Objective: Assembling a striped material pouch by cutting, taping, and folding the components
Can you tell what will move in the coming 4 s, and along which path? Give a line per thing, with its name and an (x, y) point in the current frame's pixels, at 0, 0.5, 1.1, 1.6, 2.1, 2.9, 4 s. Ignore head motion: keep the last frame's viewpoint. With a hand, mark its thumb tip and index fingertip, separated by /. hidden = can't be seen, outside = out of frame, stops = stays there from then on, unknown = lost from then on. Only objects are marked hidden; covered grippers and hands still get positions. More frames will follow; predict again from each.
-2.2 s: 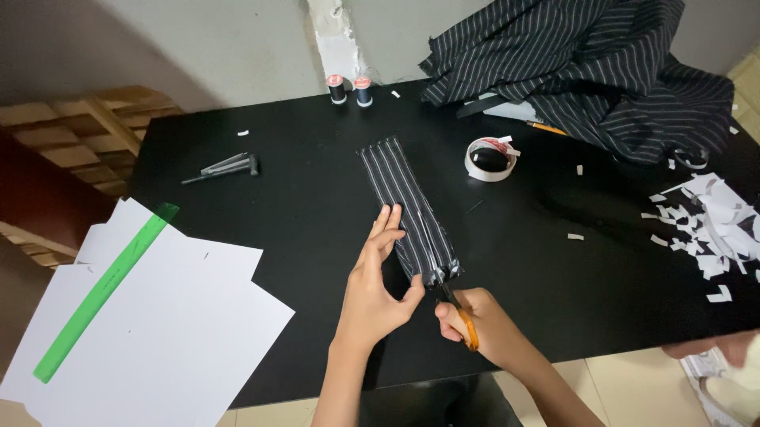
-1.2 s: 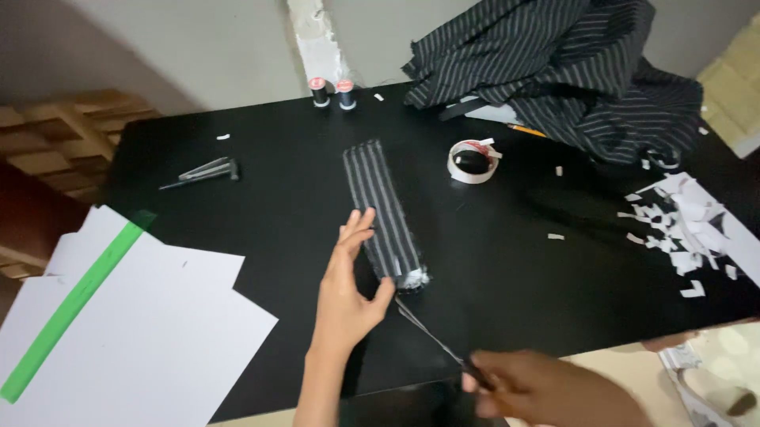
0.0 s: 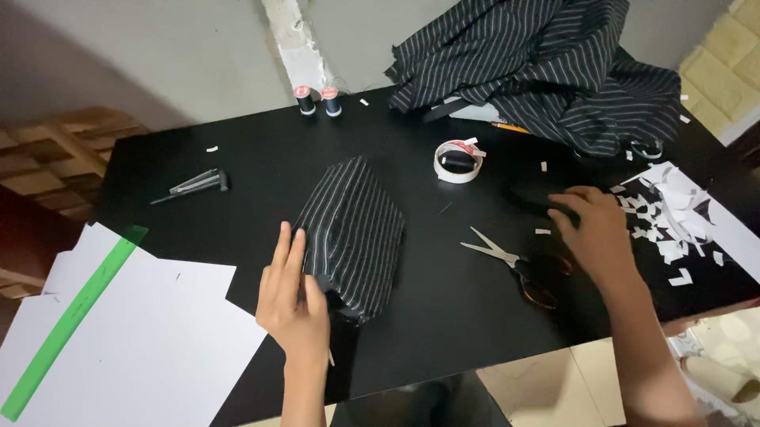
striped fabric pouch: (353, 240) (340, 240) (344, 241) (343, 243) (344, 242) (325, 212) (325, 212)
long black strip: (540, 204) (579, 172) (673, 91) (639, 97) (596, 192) (451, 233) (381, 325)
left hand: (292, 270)/(300, 236) (283, 268)/(290, 243) (288, 271)/(292, 236) (289, 272)/(287, 236) (291, 274)/(288, 235) (352, 297)/(333, 239) (379, 313)/(378, 396)
right hand: (553, 212)/(551, 197) (573, 174)/(580, 167) (675, 98)/(674, 88) (638, 111)/(649, 44) (609, 117)/(567, 142) (426, 236)/(433, 241) (410, 315)/(433, 332)

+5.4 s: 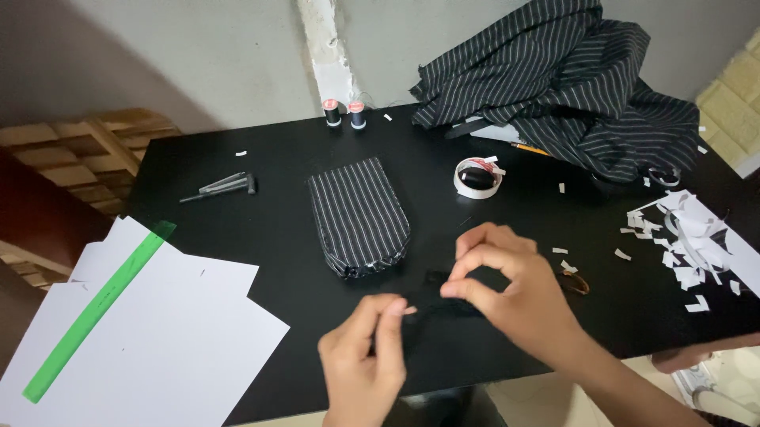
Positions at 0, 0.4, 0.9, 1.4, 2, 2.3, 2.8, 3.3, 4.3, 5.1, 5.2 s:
striped fabric pouch: (359, 219) (359, 219) (359, 219) (359, 219) (359, 219) (359, 219) (375, 218) (372, 240) (381, 261) (380, 254) (385, 258)
long black strip: (442, 297) (484, 277) (470, 334) (404, 302) (460, 254) (548, 282) (558, 280) (524, 189) (458, 288) (464, 284) (466, 287)
left hand: (394, 305)/(408, 313) (471, 381)/(479, 396) (441, 291)/(438, 334) (301, 265)/(315, 304) (315, 263)/(327, 265) (311, 272)/(337, 221) (364, 248)/(350, 209) (343, 269)/(337, 227) (401, 292)/(387, 274) (360, 290)/(364, 271) (394, 273)/(392, 249)
right hand: (441, 290)/(453, 291) (492, 242)/(503, 249) (468, 315)/(463, 319) (487, 331)/(484, 329) (500, 282)/(512, 298) (538, 262)/(532, 267) (555, 240)/(545, 223) (487, 165)/(482, 181) (390, 249)/(394, 265) (413, 280)/(415, 271) (414, 279)/(398, 253)

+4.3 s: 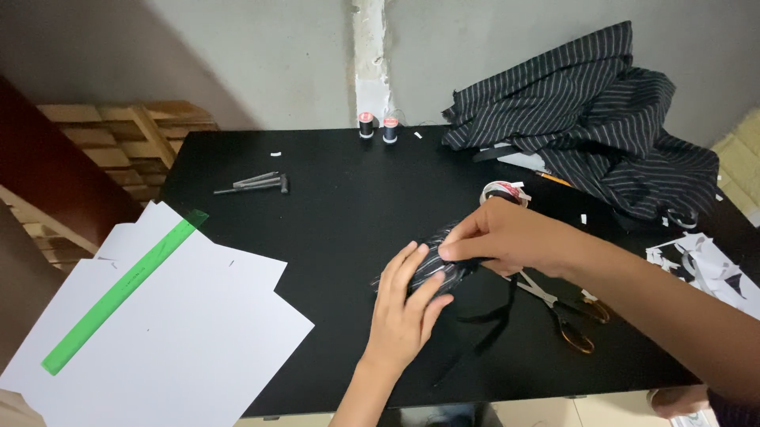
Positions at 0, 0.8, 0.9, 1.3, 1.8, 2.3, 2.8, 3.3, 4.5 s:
striped fabric pouch: (431, 263) (434, 256) (437, 261) (439, 278) (425, 271) (421, 247) (433, 249) (416, 245) (450, 238)
long black strip: (505, 297) (509, 293) (511, 296) (512, 298) (495, 289) (573, 182) (557, 320) stops
left hand: (447, 295)/(440, 275) (424, 285)/(426, 269) (451, 273)/(452, 251) (462, 281)/(450, 276) (435, 268)/(428, 275) (452, 290)/(415, 228) (436, 286)/(461, 221) (423, 308)/(424, 304) (421, 291)/(417, 295)
right hand: (442, 252)/(442, 269) (460, 285)/(463, 277) (463, 283)/(446, 258) (467, 291)/(443, 238) (453, 267)/(435, 250) (598, 171)/(574, 158) (464, 289)/(468, 269) (459, 292)/(454, 311) (463, 296)/(469, 327)

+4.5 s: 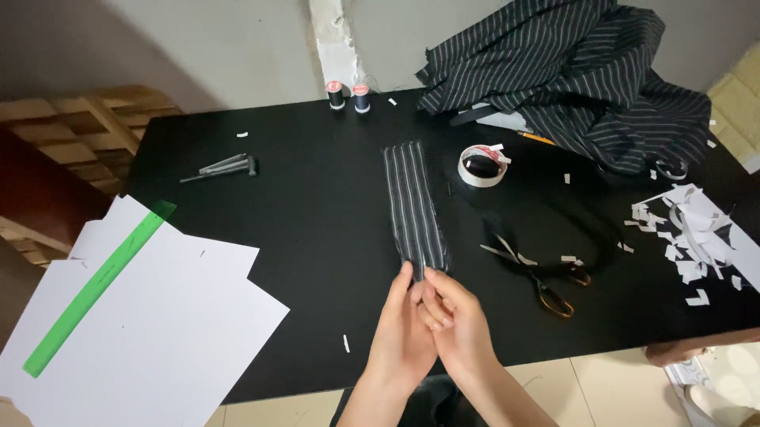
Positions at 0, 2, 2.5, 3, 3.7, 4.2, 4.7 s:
striped fabric pouch: (414, 211) (367, 201) (374, 203) (373, 203) (384, 208) stops
orange-handled scissors: (533, 270) (513, 334) (422, 304) stops
left hand: (388, 268)/(385, 272) (374, 256)/(373, 261) (384, 257)/(385, 265) (386, 261)/(384, 281) (403, 261)/(405, 276) (404, 261)/(403, 284) (403, 265)/(405, 269)
right hand: (429, 272)/(434, 303) (536, 350)/(498, 357) (425, 310)/(429, 351) (428, 311)/(430, 348) (415, 314)/(431, 349) (411, 318)/(430, 344) (412, 320)/(429, 342)

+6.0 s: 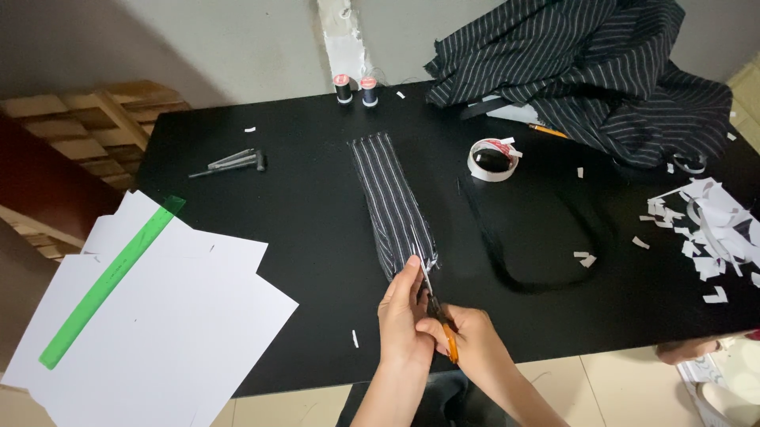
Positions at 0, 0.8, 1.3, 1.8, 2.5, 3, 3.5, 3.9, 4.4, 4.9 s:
striped fabric pouch: (393, 206) (406, 210) (407, 211) (398, 200) (436, 212) (449, 219) (455, 227) stops
orange-handled scissors: (435, 305) (437, 288) (437, 289) (436, 312) (474, 305) (478, 297) (480, 308) stops
left hand: (414, 263)/(414, 265) (423, 267)/(418, 293) (424, 266)/(417, 296) (395, 259)/(397, 263) (399, 259)/(389, 272) (407, 265)/(398, 279) (413, 275)/(411, 275) stops
right hand: (417, 322)/(440, 345) (426, 302)/(447, 337) (428, 310)/(445, 332) (451, 331)/(452, 371) (497, 313)/(508, 332) (513, 302)/(513, 351) (487, 329)/(515, 348) (478, 336)/(508, 350) (475, 333)/(515, 351) (473, 335)/(515, 351)

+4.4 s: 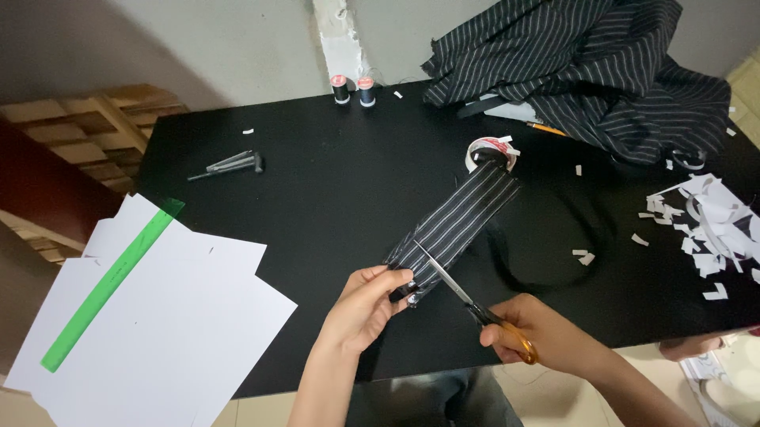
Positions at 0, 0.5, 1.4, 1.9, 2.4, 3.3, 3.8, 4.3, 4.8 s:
striped fabric pouch: (452, 230) (453, 230) (457, 221) (457, 247) (391, 218) (399, 220) stops
orange-handled scissors: (475, 308) (476, 309) (498, 291) (524, 301) (500, 311) (460, 333) (456, 332) (461, 334) (453, 333)
left hand: (412, 273)/(413, 273) (411, 273)/(408, 276) (359, 285)/(350, 261) (449, 316)/(452, 247) (408, 266)/(394, 234) (415, 273)/(399, 239) (424, 294)/(403, 235) (417, 270)/(408, 237) (421, 271)/(401, 240)
right hand: (472, 332)/(513, 350) (470, 334)/(513, 349) (507, 314)/(542, 326) (546, 331)/(566, 319) (522, 341)/(536, 346) (452, 363)/(466, 364) (442, 360)/(457, 362) (452, 359)/(458, 362) (438, 358)/(459, 358)

